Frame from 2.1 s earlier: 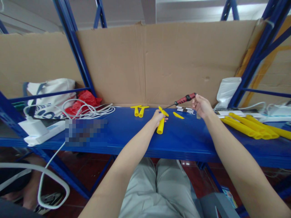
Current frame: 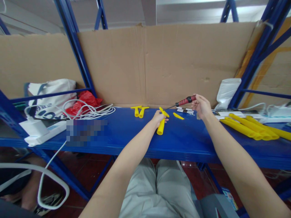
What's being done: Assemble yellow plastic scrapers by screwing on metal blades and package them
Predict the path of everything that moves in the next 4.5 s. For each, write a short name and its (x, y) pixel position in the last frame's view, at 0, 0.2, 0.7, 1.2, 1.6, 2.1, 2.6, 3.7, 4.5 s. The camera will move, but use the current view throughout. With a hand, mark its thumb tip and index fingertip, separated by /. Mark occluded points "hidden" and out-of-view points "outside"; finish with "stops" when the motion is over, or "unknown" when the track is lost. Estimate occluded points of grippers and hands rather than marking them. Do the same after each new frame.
red and black screwdriver: (183, 102) (183, 101) (183, 103) (184, 104) (184, 105) (182, 113) (182, 118) (180, 119) (180, 119)
black and white packaging card: hidden hidden hidden hidden hidden hidden hidden (187, 109) (172, 108)
left hand: (165, 117)/(163, 110) (165, 117)/(163, 110) (165, 117)/(162, 111) (165, 117)/(162, 110) (164, 116)/(161, 109) (162, 117)/(160, 110) (159, 117)/(159, 112) (157, 114)/(157, 108) (165, 109)/(165, 111)
right hand: (194, 93)/(194, 96) (193, 93)/(195, 98) (191, 93)/(197, 101) (192, 94)/(197, 101) (193, 96)/(198, 101) (189, 108)/(191, 109) (190, 114)/(190, 117) (192, 110)/(189, 110) (182, 107)/(178, 105)

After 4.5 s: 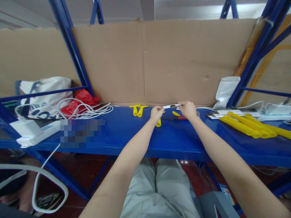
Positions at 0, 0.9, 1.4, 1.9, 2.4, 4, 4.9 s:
yellow plastic scraper: (159, 121) (159, 121) (158, 118) (155, 115) (152, 113) (155, 107) (167, 111)
black and white packaging card: (171, 106) (168, 98) (169, 99) (170, 99) (171, 100) (168, 105) (164, 105)
left hand: (164, 107)/(164, 109) (161, 105)/(162, 105) (162, 117)/(156, 110) unknown
right hand: (181, 105)/(177, 103) (177, 101)/(177, 102) (178, 103)/(178, 104) (178, 102)/(179, 104) (178, 102)/(181, 104) (173, 104)/(177, 106) (171, 105)/(175, 106)

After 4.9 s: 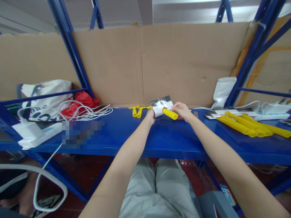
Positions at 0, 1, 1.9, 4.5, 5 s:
yellow plastic scraper: (165, 112) (170, 120) (172, 124) hidden hidden
left hand: (160, 106)/(161, 105) (152, 99)/(158, 102) (157, 111)/(155, 105) (151, 114)/(149, 108) (149, 117)/(149, 113)
right hand: (169, 106)/(173, 107) (172, 107)/(174, 107) (165, 118)/(164, 113) (203, 102)/(204, 103) (193, 108)/(191, 106)

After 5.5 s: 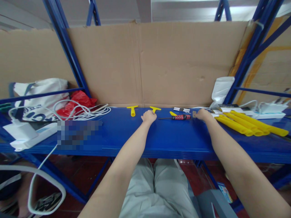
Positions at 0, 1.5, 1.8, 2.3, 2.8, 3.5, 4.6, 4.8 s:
yellow plastic scraper: (151, 114) (156, 113) (159, 113) (160, 113) (161, 113) (162, 115) (158, 117) (158, 117)
metal scraper blade: (195, 114) (195, 115) (180, 104) (170, 106) (172, 106) (173, 107) (171, 109) (171, 109)
left hand: (154, 115)/(154, 114) (155, 116)/(154, 112) (159, 116)/(157, 113) (161, 115)/(159, 113) (162, 115)/(160, 113) (163, 116)/(166, 110) (165, 116)/(170, 110) (165, 116)/(170, 110)
right hand: (193, 114)/(197, 114) (193, 110)/(198, 113) (184, 107)/(186, 108) (173, 110)/(179, 111) (173, 110)/(180, 112) (173, 111)/(176, 112) (170, 113)/(174, 114) (169, 113)/(174, 114)

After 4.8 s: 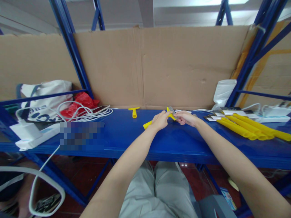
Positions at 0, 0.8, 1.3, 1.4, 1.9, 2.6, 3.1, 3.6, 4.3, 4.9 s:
red and black screwdriver: hidden (179, 120) (191, 120) (192, 121) (198, 120) stops
small yellow clamp plate: (176, 117) (176, 117) (176, 117) (176, 117) (176, 117) (178, 114) (184, 112) (177, 113) (173, 115) (173, 116)
right hand: (171, 115)/(175, 116) (176, 120)/(175, 119) (194, 119)/(189, 120) (193, 118)/(188, 119) (178, 118)/(178, 120) (184, 115)/(182, 115) (184, 108)/(183, 108) (174, 111)/(177, 113) (171, 112)/(173, 115) (169, 114)/(175, 115)

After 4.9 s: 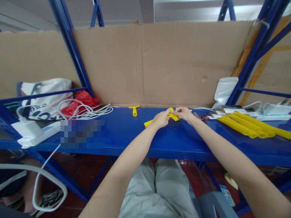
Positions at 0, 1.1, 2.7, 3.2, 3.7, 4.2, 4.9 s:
red and black screwdriver: (198, 118) (198, 118) (198, 118) (199, 119) (205, 118) stops
left hand: (168, 118)/(171, 113) (168, 117)/(171, 112) (170, 121)/(174, 118) stops
right hand: (169, 112)/(175, 113) (184, 113)/(182, 111) (192, 116)/(190, 113) (191, 115)/(189, 114) (186, 116)/(187, 114) (175, 112)/(175, 113) (173, 112)/(172, 109)

